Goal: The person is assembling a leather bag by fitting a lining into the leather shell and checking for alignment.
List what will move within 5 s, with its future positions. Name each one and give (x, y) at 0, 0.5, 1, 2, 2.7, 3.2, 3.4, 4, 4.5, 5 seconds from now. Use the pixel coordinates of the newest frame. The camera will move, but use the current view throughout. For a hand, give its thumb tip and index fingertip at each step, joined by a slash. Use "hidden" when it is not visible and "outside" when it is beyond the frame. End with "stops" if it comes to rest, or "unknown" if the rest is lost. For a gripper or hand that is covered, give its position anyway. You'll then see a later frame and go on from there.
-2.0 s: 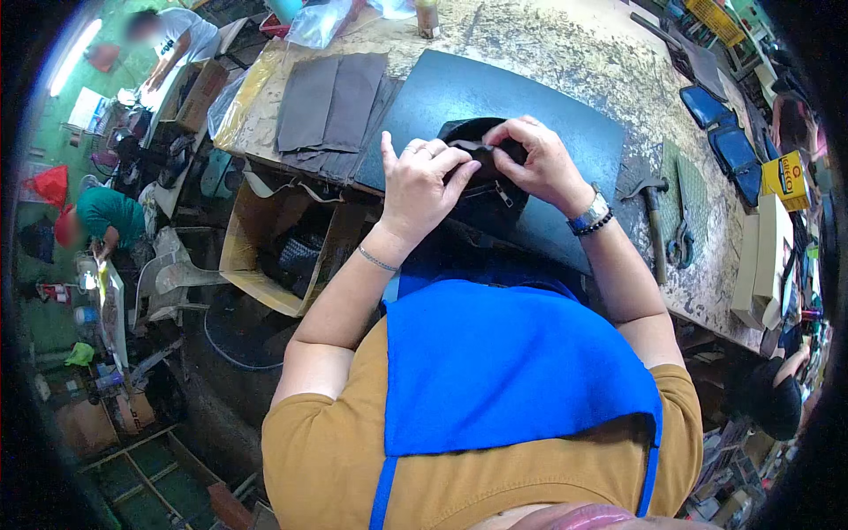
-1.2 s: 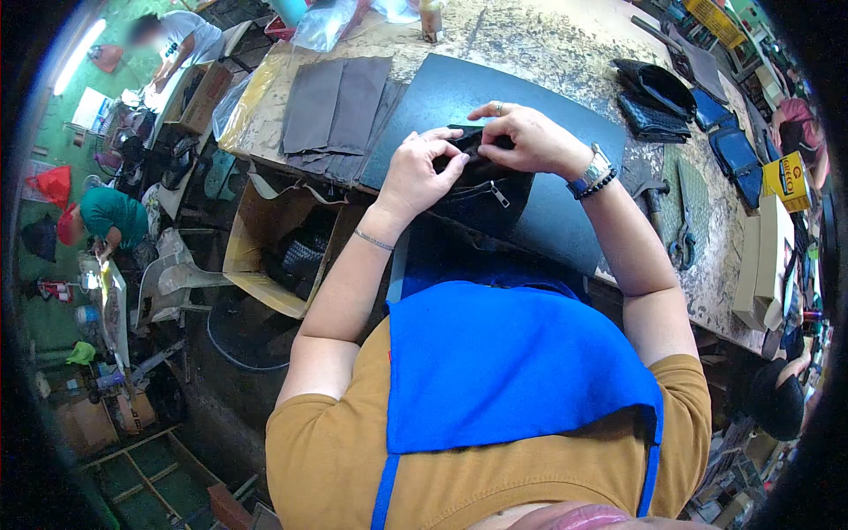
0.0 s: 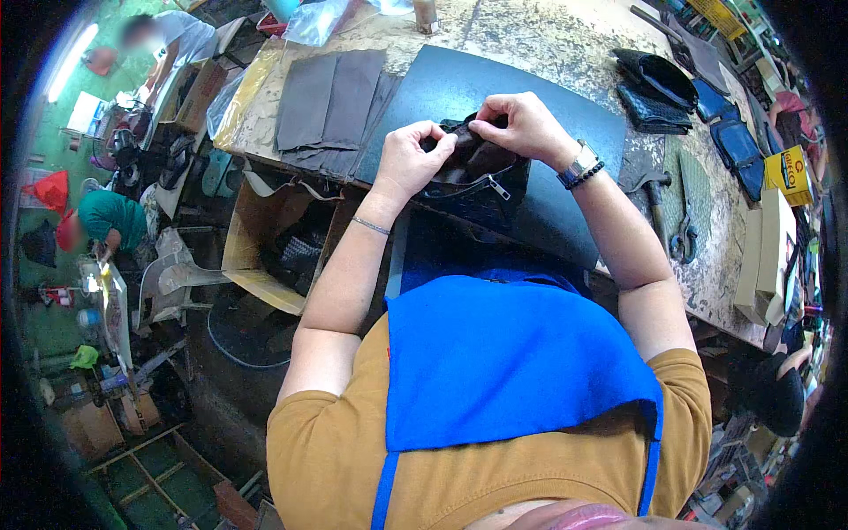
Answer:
black woven leather zip pouch: (473, 175) (472, 177) (468, 176) (470, 180) (495, 174) (497, 176) (497, 175) (501, 157) (468, 147) (467, 152)
left hand: (453, 137)/(444, 145) (451, 140)/(437, 146) (454, 132)/(449, 127) (464, 129)/(462, 125) (490, 130)/(485, 122) (496, 124)/(489, 118) (496, 123)/(488, 120) (453, 149)/(471, 127) (468, 121)/(462, 117) (473, 123)/(467, 120)
right hand: (474, 126)/(481, 124) (470, 129)/(480, 128) (467, 129)/(476, 126) (492, 132)/(492, 115) (512, 139)/(513, 121) (515, 134)/(513, 124) (517, 132)/(514, 124) (534, 119)/(538, 118) (522, 133)/(525, 139) (523, 138)/(529, 139)

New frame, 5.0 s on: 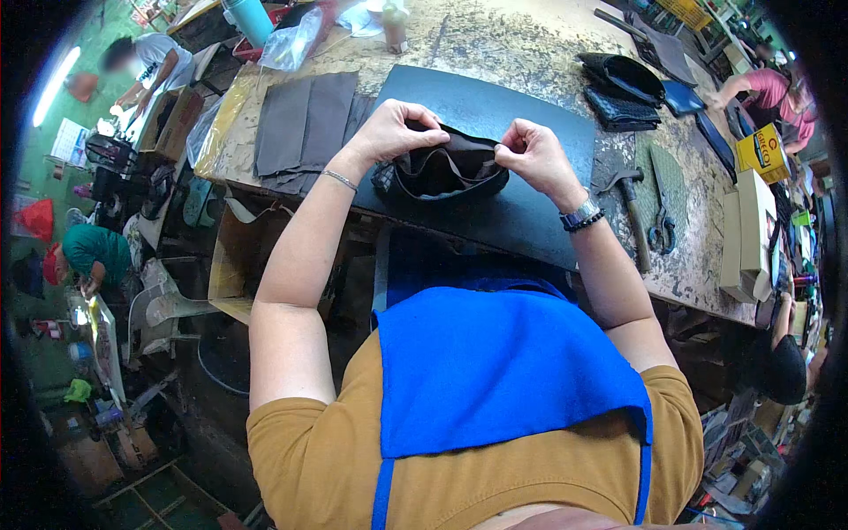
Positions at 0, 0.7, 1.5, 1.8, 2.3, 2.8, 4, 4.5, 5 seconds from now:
black woven leather zip pouch: (441, 167) (444, 161) (454, 180) (457, 191) (459, 192) (464, 195) (461, 197) (460, 201) (469, 210)
left hand: (445, 139)/(439, 136) (446, 131)/(437, 131) (461, 143)/(453, 141) (467, 153)/(461, 151) (450, 151)/(447, 149) (447, 154)/(446, 146) (439, 161)/(431, 150) (433, 157)/(432, 151) (448, 155)/(443, 146)
right hand: (494, 148)/(500, 150) (492, 139)/(494, 141) (488, 153)/(493, 160) (487, 163)/(493, 168) (485, 165)/(489, 169) (479, 159)/(481, 156) (466, 148)/(468, 140) (461, 155)/(462, 147) (461, 157)/(462, 149)

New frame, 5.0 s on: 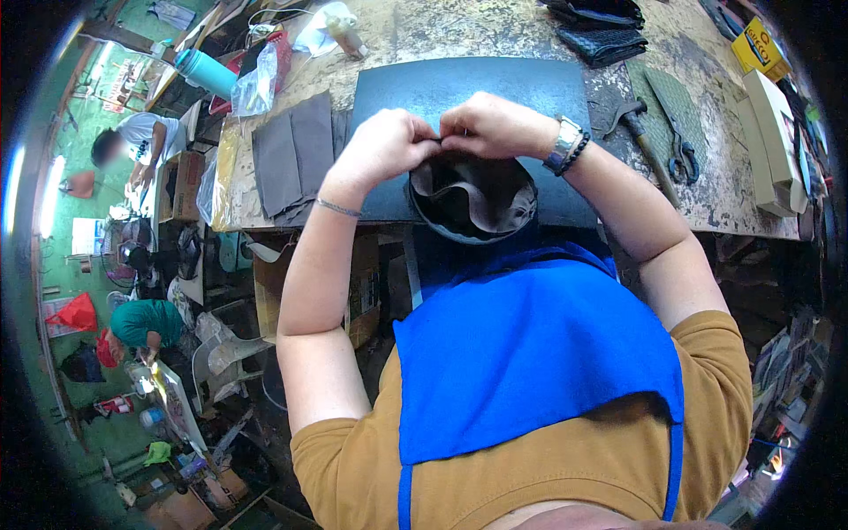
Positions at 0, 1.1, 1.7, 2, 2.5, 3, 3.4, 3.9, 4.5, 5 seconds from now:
black woven leather zip pouch: (473, 193) (478, 173) (473, 162) (474, 164) (482, 162) (486, 162) (488, 167) stops
left hand: (436, 145)/(429, 137) (433, 160)/(425, 121) (432, 150)/(417, 105) (430, 151)/(417, 106) (438, 140)/(428, 99) (444, 144)/(437, 93) (455, 140)/(454, 95) (470, 124)/(478, 92) (476, 129)/(490, 88) (491, 114)/(497, 92)
right hand: (449, 144)/(447, 134) (458, 140)/(458, 127) (456, 121)/(449, 106) (454, 123)/(448, 111) (481, 129)/(483, 121) (480, 116)/(487, 108) (480, 120)/(486, 111) (509, 135)/(521, 127) (516, 117)/(524, 112) (520, 132)/(520, 108)

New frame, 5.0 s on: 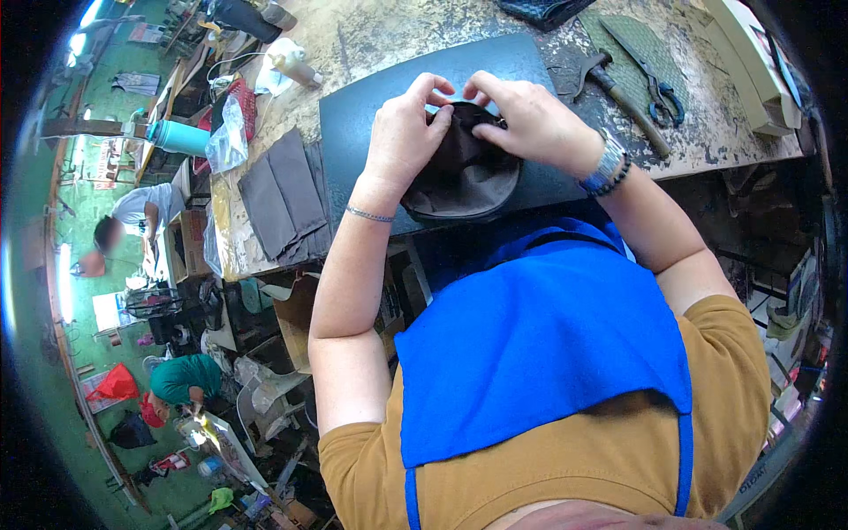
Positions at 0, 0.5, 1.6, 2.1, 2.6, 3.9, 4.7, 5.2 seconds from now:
black woven leather zip pouch: (462, 164) (476, 145) (476, 149) (481, 149) (482, 151) (434, 148) (438, 161) (448, 167)
left hand: (448, 110)/(448, 86) (426, 119)/(439, 107) (434, 116)/(425, 98) (439, 105)/(431, 100) (450, 105)/(446, 95) (377, 121)/(368, 113) (461, 222)/(453, 202) (468, 225)/(465, 211)
right hand: (480, 120)/(473, 96) (476, 96)/(465, 78) (451, 95)/(459, 85) (461, 97)/(454, 78) (471, 97)/(460, 77) (495, 203)/(495, 180) (482, 213)/(473, 192) (487, 224)/(484, 211)

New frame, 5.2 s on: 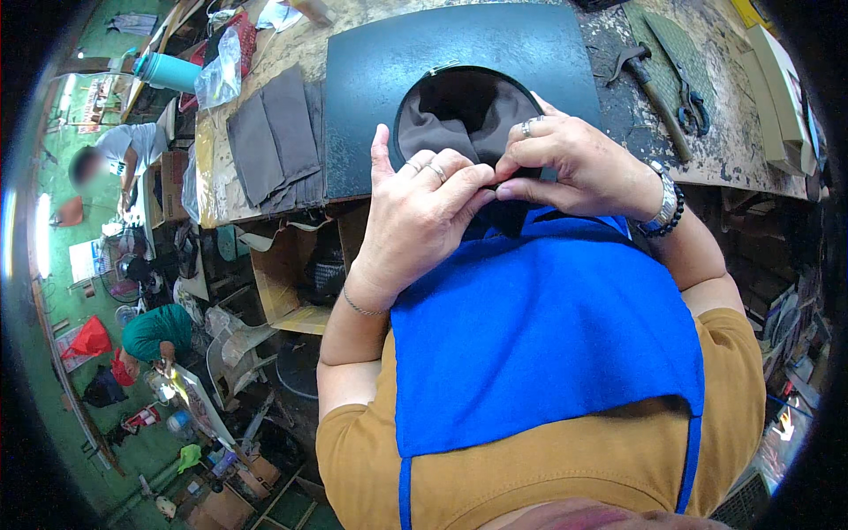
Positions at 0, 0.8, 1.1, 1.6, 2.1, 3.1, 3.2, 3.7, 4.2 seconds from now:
black woven leather zip pouch: (468, 126) (454, 157) (436, 89) (428, 91) (435, 85) (353, 190) (299, 244) (317, 288) (317, 288)
black woven leather zip pouch: hidden outside outside outside outside outside outside outside (448, 156)
left hand: (488, 192)/(488, 176) (366, 136)/(411, 102) (385, 128)/(354, 116) (419, 140)/(396, 137) (455, 145)/(451, 108) (258, 222)/(251, 209) (224, 273)/(228, 253) (316, 299)/(305, 310) (415, 113)/(403, 83)
right hand: (510, 194)/(508, 179) (528, 233)/(528, 224) (537, 117)/(524, 78) (487, 112)/(472, 87) (481, 121)/(470, 113) (491, 6)/outside outside outside (512, 220)/(488, 204)

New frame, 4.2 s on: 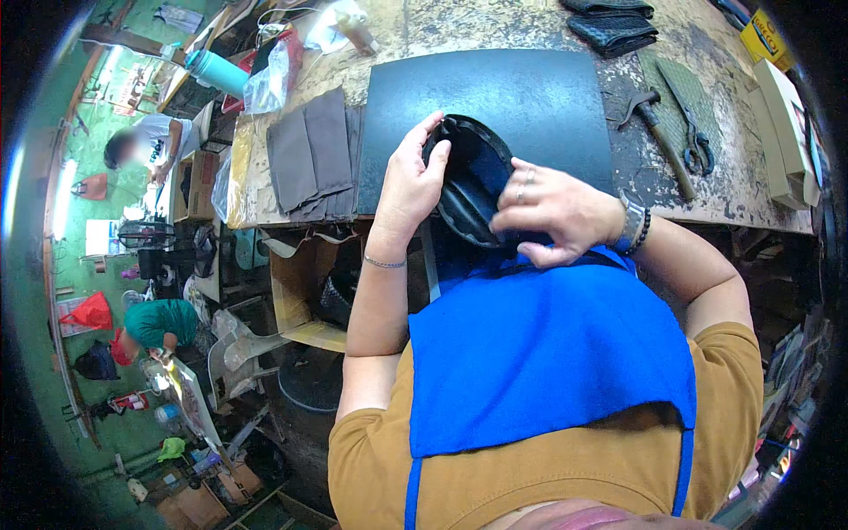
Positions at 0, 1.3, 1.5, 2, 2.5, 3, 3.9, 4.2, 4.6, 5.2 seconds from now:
black woven leather zip pouch: (474, 179) (498, 191) (495, 191) (497, 194) (493, 194) (493, 191) (480, 182) (454, 149) (488, 146) (449, 146)
left hand: (447, 142)/(438, 114) (464, 158)/(465, 146) (466, 160)/(466, 152) (463, 164)/(465, 134) (468, 164)/(459, 130) (468, 160)/(456, 133) (444, 135)/(452, 107) (397, 97)/(404, 75) (357, 125)/(342, 114) (294, 170)/(285, 168)
right hand: (526, 245)/(505, 229) (491, 154)/(483, 139) (493, 151)/(492, 139) (495, 162)/(494, 157) (487, 155)/(488, 153) (485, 154)/(481, 138) (474, 177)/(469, 137) (491, 223)/(505, 208) (543, 177)/(535, 149) (671, 527)/outside

